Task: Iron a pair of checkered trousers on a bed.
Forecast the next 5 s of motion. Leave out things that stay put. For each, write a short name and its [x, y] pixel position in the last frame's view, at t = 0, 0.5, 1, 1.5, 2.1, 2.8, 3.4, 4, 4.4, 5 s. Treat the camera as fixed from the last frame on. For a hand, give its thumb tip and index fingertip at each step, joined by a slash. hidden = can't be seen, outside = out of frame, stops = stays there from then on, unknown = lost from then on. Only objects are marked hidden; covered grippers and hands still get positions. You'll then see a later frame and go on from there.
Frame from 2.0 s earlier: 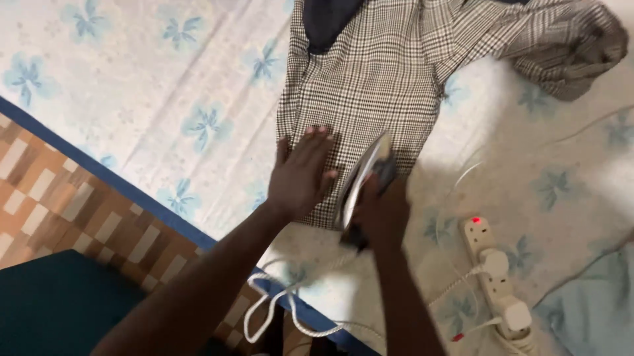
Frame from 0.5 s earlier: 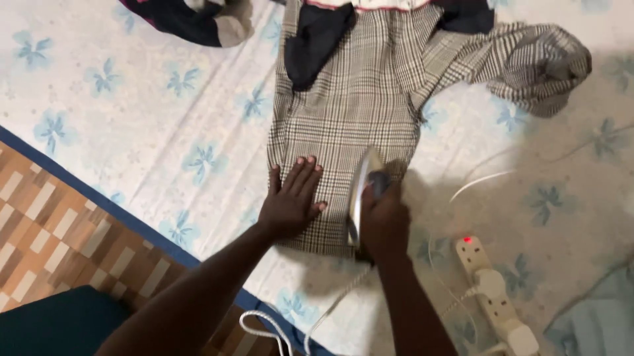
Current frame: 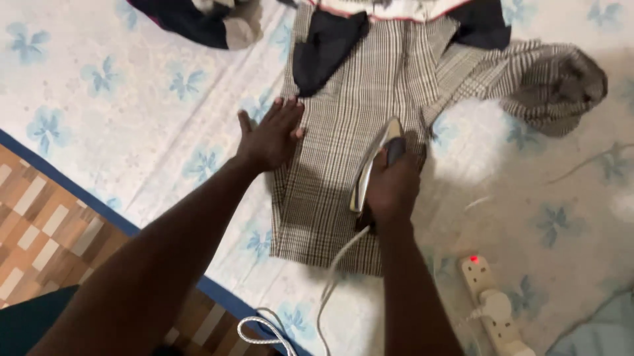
clothes iron: [379, 170] [320, 187] [300, 203] [461, 211] [490, 213] [492, 290] stops
checkered trousers: [359, 119] [359, 119] [359, 119] [359, 119] [367, 126] [351, 217] outside outside outside outside
left hand: [298, 127]/[296, 101] [288, 136]/[292, 110] [277, 166]/[272, 136] [283, 183]/[267, 146] [286, 211]/[262, 208] [232, 258]/[292, 255] outside/[234, 344] unknown
right hand: [373, 154]/[384, 162] [323, 167]/[329, 165] [298, 209]/[311, 206] [446, 218]/[470, 218] [457, 223]/[482, 228] [320, 250]/[328, 186] outside outside outside outside

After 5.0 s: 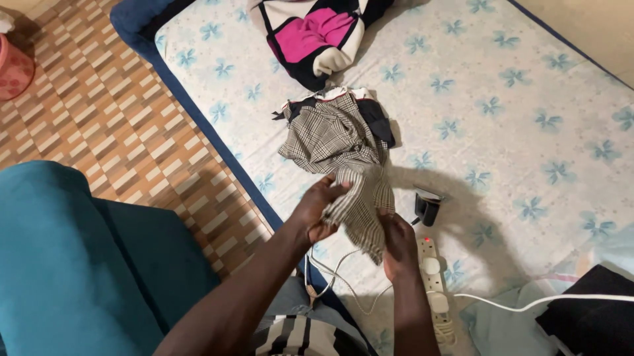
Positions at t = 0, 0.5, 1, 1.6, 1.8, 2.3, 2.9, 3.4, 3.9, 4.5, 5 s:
checkered trousers: [342, 153] [339, 152] [332, 158] [336, 154] [330, 184] [361, 135] [403, 125] [392, 135] [395, 135] [392, 133] [385, 127]
left hand: [345, 182]/[349, 173] [340, 182]/[340, 167] [328, 180]/[344, 191] [333, 167]/[351, 181] [330, 166]/[339, 178] [357, 27]/[374, 34] [360, 178]/[362, 185] [341, 200]/[336, 203] [319, 214]/[317, 214] [338, 158]/[333, 156] [366, 111]/[361, 111]
right hand: [389, 216]/[380, 211] [393, 203]/[396, 194] [343, 233]/[339, 231] [338, 209]/[345, 192] [322, 262]/[323, 254] [379, 204]/[389, 220] [388, 182]/[387, 177] [369, 209]/[373, 210] [353, 235]/[354, 236] [391, 190]/[389, 194] [429, 132]/[422, 132]

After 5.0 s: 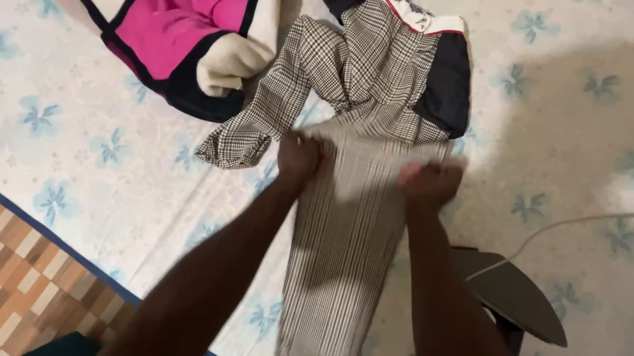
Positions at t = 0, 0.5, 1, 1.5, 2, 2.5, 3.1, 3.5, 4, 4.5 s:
clothes iron: [510, 302] [510, 302] [510, 302] [510, 302] [510, 302] [510, 302] [510, 302] [432, 301] [410, 295] [378, 243]
checkered trousers: [359, 158] [366, 143] [384, 158] stops
left hand: [319, 142]/[310, 145] [349, 234]/[344, 196] [340, 292]/[334, 254] [347, 299]/[333, 256] [345, 302]/[331, 258] [341, 306]/[327, 264] [345, 305]/[330, 262] [346, 305]/[332, 263] [345, 304]/[331, 263] [329, 277]/[314, 290]
right hand: [445, 162]/[432, 166] [353, 234]/[380, 211] [378, 297]/[412, 274] [423, 304]/[451, 306] [496, 341]/[513, 346] [422, 352]/[476, 319] [552, 328]/outside [437, 355]/[485, 302] [403, 347]/[399, 329] [380, 254]/[398, 243]

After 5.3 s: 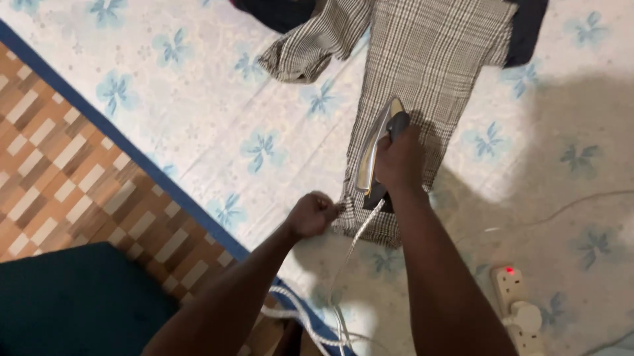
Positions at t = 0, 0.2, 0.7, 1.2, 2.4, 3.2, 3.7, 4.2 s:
clothes iron: [383, 150] [363, 207] [366, 201] [399, 150] [336, 82] [338, 112] [385, 83] [394, 103]
left hand: [341, 207]/[329, 222] [334, 200]/[328, 222] [346, 212]/[333, 221] [345, 208]/[332, 213] [321, 108]/[324, 80] [326, 122]/[327, 88] stops
right hand: [384, 137]/[401, 136] [362, 203]/[379, 198] [365, 199]/[383, 199] [404, 138]/[427, 138] [339, 78]/[359, 82] [347, 121]/[366, 128] [404, 69]/[426, 83] [420, 88]/[432, 108]

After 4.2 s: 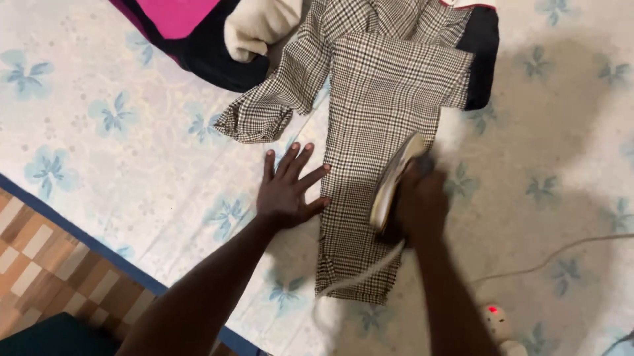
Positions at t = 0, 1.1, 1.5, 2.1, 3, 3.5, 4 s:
clothes iron: [400, 186] [352, 178] [357, 238] [589, 280] [592, 271] [601, 280] [601, 280]
checkered trousers: [384, 109] [384, 109] [384, 109] [384, 109] [384, 109] [379, 129] [413, 123]
left hand: [329, 203]/[327, 167] [323, 206]/[322, 172] [329, 198]/[315, 162] [347, 241]/[321, 204] [345, 237]/[319, 201] [400, 260]/[379, 224] [385, 320]/[382, 290]
right hand: [416, 163]/[426, 178] [362, 154]/[377, 157] [355, 211]/[373, 211] [543, 268]/[558, 273] [517, 255]/[541, 256] [365, 287]/[371, 266] [461, 220]/[440, 218]

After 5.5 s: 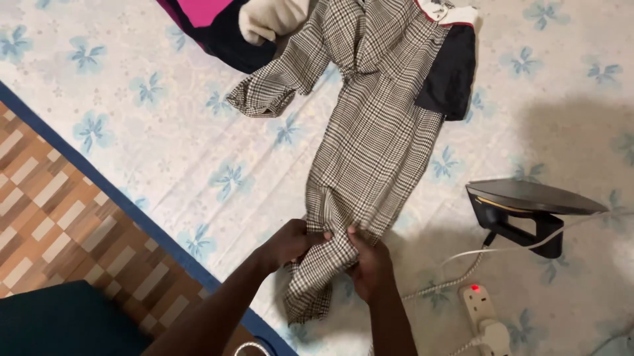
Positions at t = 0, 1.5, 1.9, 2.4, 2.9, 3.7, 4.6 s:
clothes iron: [526, 211] [526, 211] [451, 161] [348, 182] [342, 183] [318, 210] [340, 185]
checkered trousers: [376, 138] [372, 145] [369, 133] [371, 125] stops
left hand: [328, 235]/[310, 250] [299, 183]/[290, 161] [299, 199]/[287, 207] [295, 202]/[290, 212] [296, 205]/[290, 215] [287, 234]/[282, 234] [282, 239]/[268, 228]
right hand: [354, 229]/[346, 227] [477, 235]/[526, 253] [447, 185]/[466, 191] [358, 180]/[373, 167] [347, 194]/[359, 177] [336, 229]/[337, 207] [353, 184]/[370, 171]

